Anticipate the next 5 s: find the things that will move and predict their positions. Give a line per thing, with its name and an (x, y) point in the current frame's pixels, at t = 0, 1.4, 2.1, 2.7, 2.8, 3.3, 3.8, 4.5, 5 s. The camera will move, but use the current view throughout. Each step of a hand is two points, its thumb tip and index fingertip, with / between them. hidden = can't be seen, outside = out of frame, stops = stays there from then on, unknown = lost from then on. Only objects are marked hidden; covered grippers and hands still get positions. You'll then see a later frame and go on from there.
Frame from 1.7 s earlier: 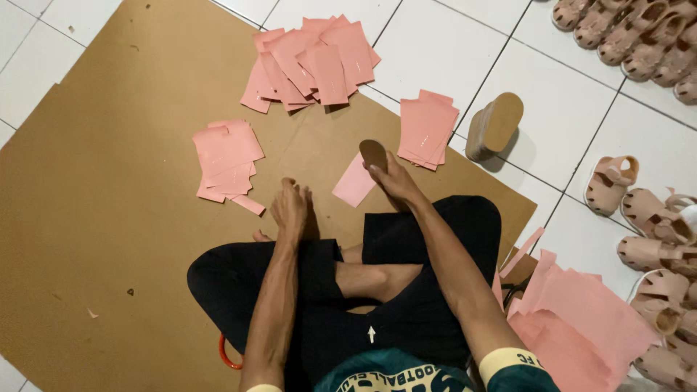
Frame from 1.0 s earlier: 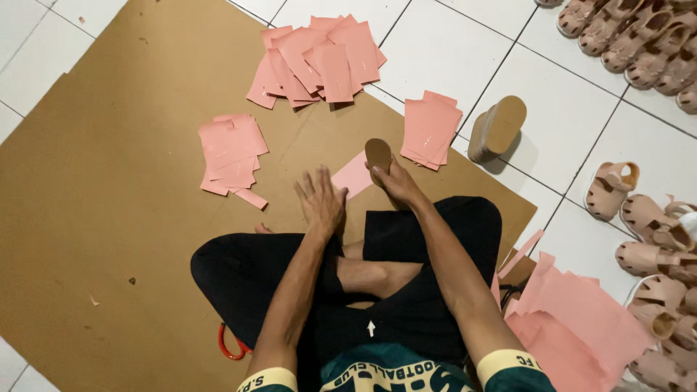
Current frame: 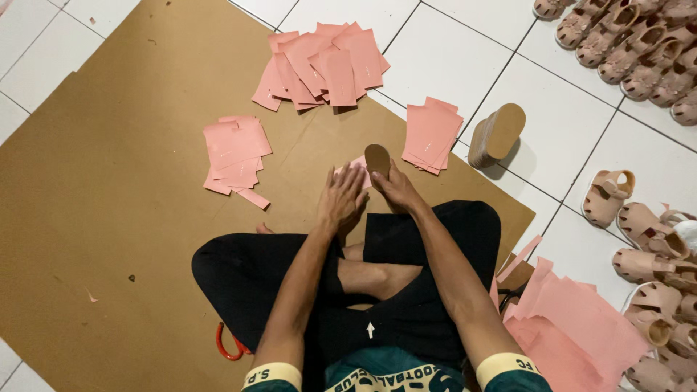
pink rectangular sheet: (357, 171) (350, 173) (367, 172) (360, 160) (355, 156) (359, 166) (354, 173) stops
brown oval cardboard insole: (377, 161) (372, 164) (428, 156) (417, 166) (418, 166) (400, 173) (386, 160) (367, 169) (363, 169)
left hand: (368, 185)/(357, 157) (333, 167)/(300, 148) (349, 172)/(338, 158) (340, 165)/(338, 154) (339, 164)/(337, 151) (344, 169)/(341, 150) (332, 185)/(328, 167) (339, 199)/(343, 175) (337, 199)/(342, 174)
right hand: (367, 169)/(375, 149) (361, 170)/(377, 146) (417, 151)/(401, 150) (425, 158)/(419, 152) (425, 156)/(419, 155) (404, 169)/(416, 156) (395, 155)/(395, 151) (374, 163)/(382, 158) (371, 164)/(379, 160)

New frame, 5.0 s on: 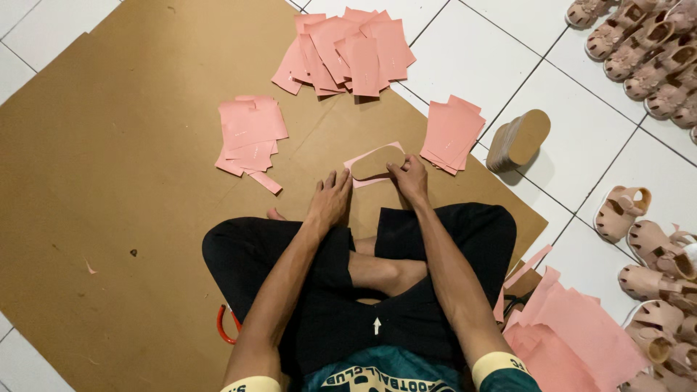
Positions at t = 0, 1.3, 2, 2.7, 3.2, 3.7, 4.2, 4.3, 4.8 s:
pink rectangular sheet: (375, 164) (375, 164) (375, 164) (385, 170) (396, 142) (396, 83) (389, 146) (403, 165) (403, 198)
left hand: (347, 191)/(354, 166) (348, 191)/(356, 167) (348, 192)/(356, 168) (368, 186)/(360, 185) (365, 162)/(370, 160) (361, 123)/(364, 102) (288, 140)/(244, 109) (342, 149)/(285, 96) (391, 159)/(391, 133)
right hand: (385, 158)/(393, 155) (382, 160)/(395, 152) (394, 159)/(410, 152) (418, 162)/(425, 159) (401, 164)/(397, 161) (428, 109)/(416, 99) (441, 104)/(434, 86) (439, 107)/(428, 89) (430, 108)/(425, 91)

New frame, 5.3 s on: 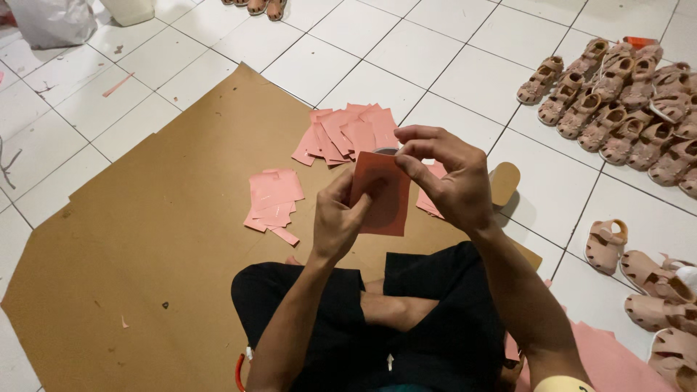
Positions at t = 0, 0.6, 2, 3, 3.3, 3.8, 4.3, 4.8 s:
pink rectangular sheet: (382, 193) (385, 191) (381, 158) (391, 139) (392, 135) (393, 123) stops
brown oval cardboard insole: (387, 151) hidden (398, 119) hidden hidden hidden hidden hidden
left hand: (369, 193)/(377, 168) (375, 197)/(381, 172) (365, 192)/(367, 184) (374, 196)/(379, 188) (376, 197)/(377, 184) (373, 180)/(368, 164) stops
right hand: (402, 160)/(400, 154) (402, 160)/(400, 150) (411, 136)/(421, 127) (414, 101)/(417, 95) (413, 94)/(415, 89) (413, 75)/(419, 69) stops

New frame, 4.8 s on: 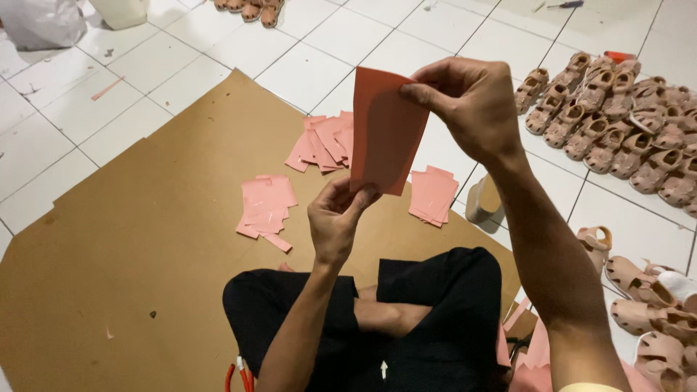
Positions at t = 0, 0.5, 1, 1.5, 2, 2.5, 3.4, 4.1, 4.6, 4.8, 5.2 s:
pink rectangular sheet: (388, 132) (380, 159) (356, 167) (368, 203) (374, 201) (378, 199) (371, 168) (368, 140) (367, 138) stops
left hand: (367, 189)/(365, 175) (372, 190)/(367, 171) (298, 188)/(293, 175) (357, 196)/(357, 169) (365, 199)/(366, 174) (376, 201)/(374, 183) (355, 196)/(354, 187) (354, 191)/(356, 181) stops
right hand: (409, 89)/(412, 83) (389, 119)/(402, 90) (392, 146)/(386, 134) (383, 168)/(382, 157) (389, 159)/(389, 153) (394, 159)/(395, 154) (403, 144)/(408, 133) (388, 99)/(388, 97) (380, 91)/(379, 88) (380, 90)/(379, 85) (378, 86)/(377, 82)

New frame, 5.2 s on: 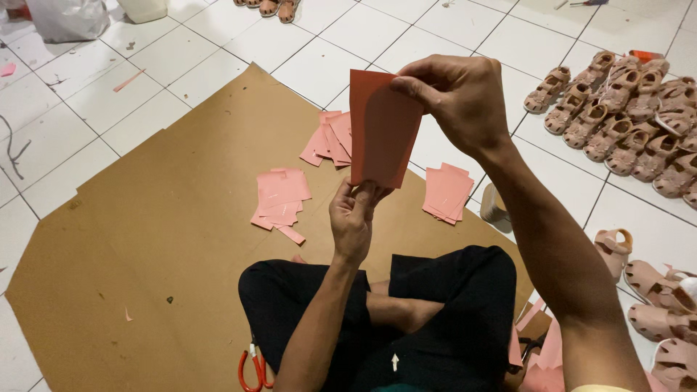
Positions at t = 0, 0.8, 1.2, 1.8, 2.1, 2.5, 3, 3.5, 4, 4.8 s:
pink rectangular sheet: (384, 128) (391, 139) (363, 116) (370, 110) (374, 111) (378, 118) (386, 180) (385, 209) (380, 223) (371, 210)
left hand: (369, 185)/(375, 177) (368, 166)/(375, 159) (342, 150)/(357, 146) (351, 162)/(356, 154) (354, 162)/(363, 154) (361, 165)/(371, 161) (361, 206)/(354, 201) (373, 250)/(373, 222) (383, 275)/(372, 237) (377, 230)/(357, 213)
right hand: (399, 80)/(399, 76) (403, 87)/(402, 81) (392, 150)/(387, 141) (403, 152)/(399, 139) (407, 150)/(402, 140) (409, 158)/(404, 146) (401, 207)/(399, 201) (359, 252)/(372, 222) (364, 220)/(386, 194) (410, 217)/(414, 208)

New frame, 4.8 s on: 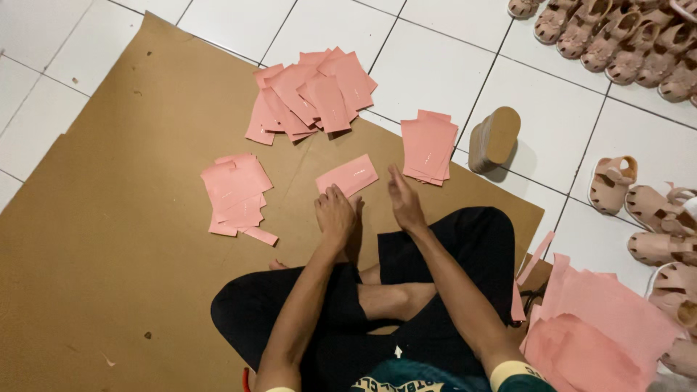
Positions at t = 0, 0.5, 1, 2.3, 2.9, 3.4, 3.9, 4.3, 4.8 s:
pink rectangular sheet: (347, 177) (360, 181) (355, 188) (366, 205) (372, 259) (375, 260) (362, 251) (371, 258) (373, 248)
brown oval cardboard insole: hidden hidden hidden hidden hidden hidden (362, 215) (361, 219) (377, 210)
left hand: (358, 199)/(332, 183) (350, 208)/(343, 183) (357, 218)/(346, 194) (362, 209)/(334, 186) (363, 236)/(364, 226) (365, 239)/(367, 226) (352, 232)/(354, 226) (358, 240)/(359, 234) (380, 241)/(367, 216)
right hand: (391, 183)/(394, 167) (334, 231)/(345, 192) (341, 191)/(358, 153) (373, 180)/(372, 174) (389, 231)/(382, 220) (396, 210)/(390, 198) (377, 255)/(375, 244) (381, 234)/(382, 220) (393, 223)/(388, 211)

